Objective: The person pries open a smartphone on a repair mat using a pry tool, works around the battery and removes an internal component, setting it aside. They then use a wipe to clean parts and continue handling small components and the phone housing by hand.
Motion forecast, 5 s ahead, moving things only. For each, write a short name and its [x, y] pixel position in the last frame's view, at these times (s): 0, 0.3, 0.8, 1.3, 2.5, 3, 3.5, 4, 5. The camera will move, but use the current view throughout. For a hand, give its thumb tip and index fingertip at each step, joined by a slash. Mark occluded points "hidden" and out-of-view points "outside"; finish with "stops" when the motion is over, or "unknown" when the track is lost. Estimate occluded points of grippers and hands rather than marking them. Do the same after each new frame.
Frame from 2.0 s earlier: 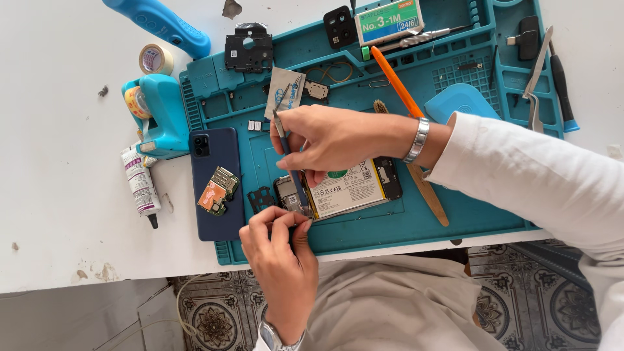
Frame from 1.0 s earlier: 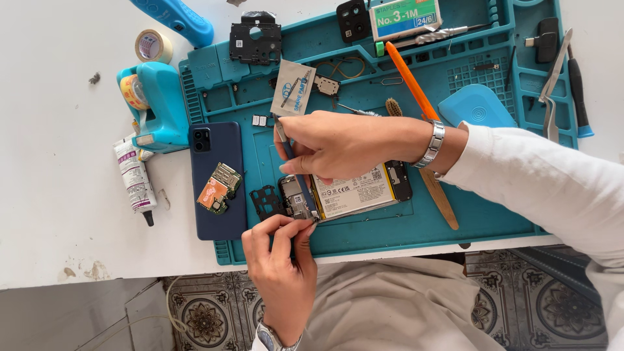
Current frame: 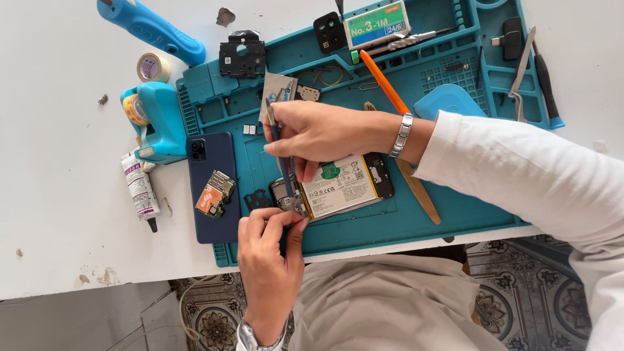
blue-handled metal pry tool: [281, 156] [282, 157] [282, 157] [257, 151] [343, 239] [349, 239] [350, 244] [342, 243] [344, 239]
left hand: [302, 221]/[295, 219] [301, 227]/[298, 224] [313, 231]/[306, 228] [308, 239]/[302, 232] [299, 234]/[294, 222] [311, 234]/[308, 226] [311, 236]/[307, 225] [311, 238]/[308, 224] [312, 241]/[308, 225]
right hand: [269, 146]/[280, 142] [269, 147]/[279, 142] [270, 150]/[279, 144] [247, 115]/[255, 120] [330, 233]/[336, 229] [344, 240]/[346, 234] [337, 243]/[346, 230] [328, 233]/[337, 227] [331, 235]/[340, 231]

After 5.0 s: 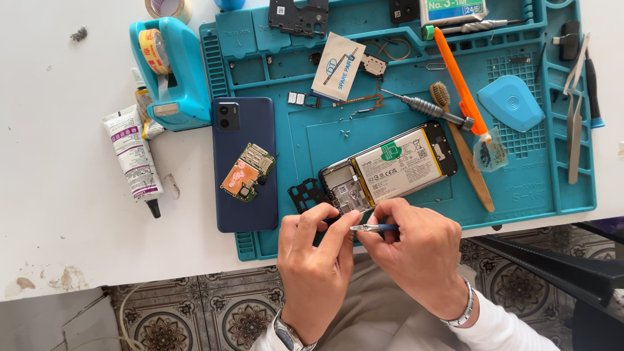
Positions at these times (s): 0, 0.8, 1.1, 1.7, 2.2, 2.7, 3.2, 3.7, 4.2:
blue-handled metal pry tool: [382, 228] [421, 233] [439, 223] [443, 228] [437, 222] [438, 216] [434, 214] [415, 216] [414, 214]
left hand: [350, 230]/[353, 212] [351, 227]/[354, 210] [351, 225]/[353, 211] [351, 224]/[354, 210] [351, 225]/[354, 211] [352, 224]/[353, 211] [353, 223]/[353, 211] [350, 221]/[351, 211] [372, 220]/[363, 197]
right hand: [365, 223]/[379, 219] [406, 231]/[416, 222] [417, 227]/[426, 219] [420, 231]/[424, 209] [414, 218]/[414, 203] [419, 216]/[418, 207] [408, 218]/[414, 209] [403, 216]/[408, 208] [400, 219]/[407, 210]

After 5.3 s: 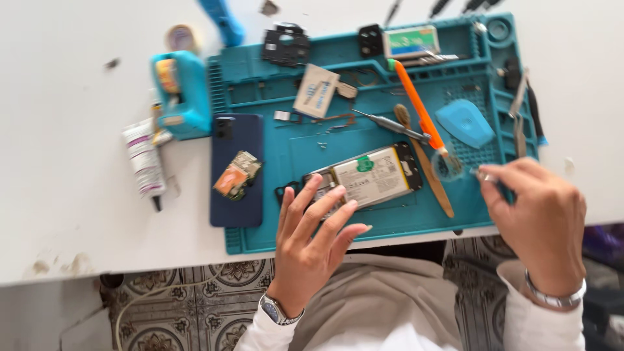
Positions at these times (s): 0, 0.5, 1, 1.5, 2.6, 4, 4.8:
blue-handled metal pry tool: [489, 177] [481, 176] [453, 178] [460, 173] [451, 184] [425, 269] [394, 123]
spare part plastic packet: [316, 92] [316, 92] [316, 92] [314, 90] [398, 195] [332, 246] [343, 193]
white card printed PA: hidden hidden hidden hidden hidden [385, 229] [373, 101]
left hand: [362, 226]/[351, 202] [269, 185]/[243, 161] [322, 102]/[284, 87] [299, 82]/[295, 74] [380, 193]/[373, 192] [308, 224]/[316, 218] [353, 186]/[349, 179]
right hand: [483, 177]/[487, 168] [466, 171]/[465, 157] [444, 172]/[445, 157] [448, 164]/[450, 151] [417, 186]/[415, 154] [389, 231]/[417, 243] [387, 141]/[392, 104]

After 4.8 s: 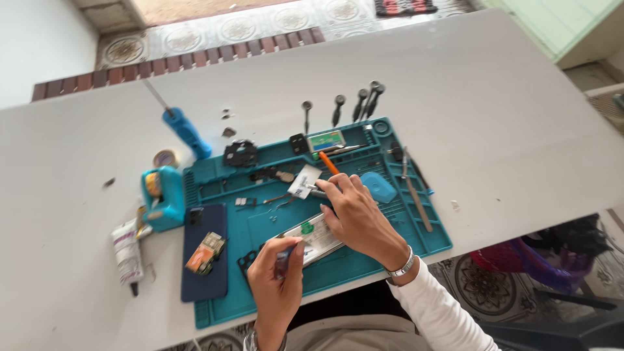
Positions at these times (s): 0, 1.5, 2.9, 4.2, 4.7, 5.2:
blue-handled metal pry tool: [321, 194] [364, 235] [362, 157] stops
spare part plastic packet: [291, 252] [295, 267] [281, 293] hidden [216, 287] [258, 212]
silver precision screwdriver: [323, 196] [323, 196] [323, 196] [372, 251] [364, 254] [323, 209]
left hand: [300, 246]/[297, 242] [315, 261]/[311, 251] [303, 278]/[298, 273] [258, 281]/[250, 281] [238, 283]/[239, 278] [293, 235]/[284, 216]
right hand: [323, 208]/[320, 182] [352, 249]/[350, 239] [349, 256]/[348, 230] [392, 252]/[392, 246] [380, 261]/[381, 253] [340, 215]/[344, 209]

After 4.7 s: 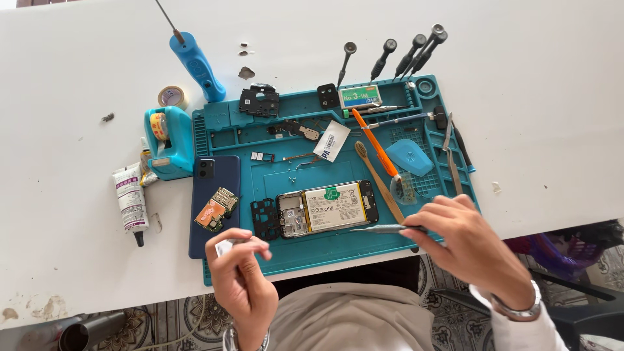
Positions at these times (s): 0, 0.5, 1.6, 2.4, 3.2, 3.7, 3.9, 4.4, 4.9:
spare part plastic packet: [228, 248] [278, 171] [253, 185] hidden hidden hidden hidden hidden hidden
silver precision screwdriver: [388, 229] [352, 177] [345, 157] [330, 207] [342, 173] [334, 174] [338, 174] [349, 174] [348, 173]
left hand: [251, 245]/[253, 241] [315, 202]/[306, 179] [297, 243]/[275, 187] [286, 218]/[280, 179] [272, 207]/[257, 168] [259, 202]/[261, 197] [260, 208]/[257, 204] [279, 211]/[272, 209] [268, 210]/[268, 212]
right hand: [404, 238]/[405, 229] [370, 184]/[374, 178] [349, 214]/[352, 175] [338, 238]/[341, 195] [350, 181]/[367, 173] [349, 183]/[352, 168] [352, 186]/[353, 167] [381, 173]/[387, 166] [427, 135]/[425, 120]

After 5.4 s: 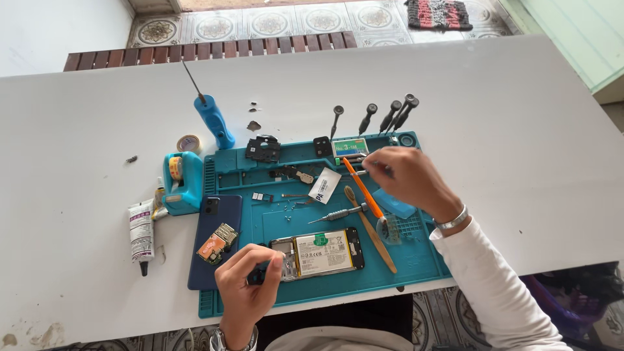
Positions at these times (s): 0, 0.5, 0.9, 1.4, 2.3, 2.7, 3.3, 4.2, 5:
long curved metal tweezers: [437, 224] [437, 224] [437, 224] [437, 224] [437, 224] [437, 224] [429, 208] [389, 262] [373, 266]
left hand: [278, 253]/[278, 258] [288, 307]/[275, 297] [314, 329]/[283, 323] [305, 317]/[274, 316] [341, 327]/[313, 316] [386, 280]/[379, 279] [340, 251]/[354, 254] [353, 259]/[350, 250] [339, 258]/[338, 258]
right hand: [367, 168]/[366, 166] outside outside outside outside [365, 335]/[354, 324] [434, 217]/[439, 218] [371, 266]/[364, 251] [354, 263]/[353, 248]

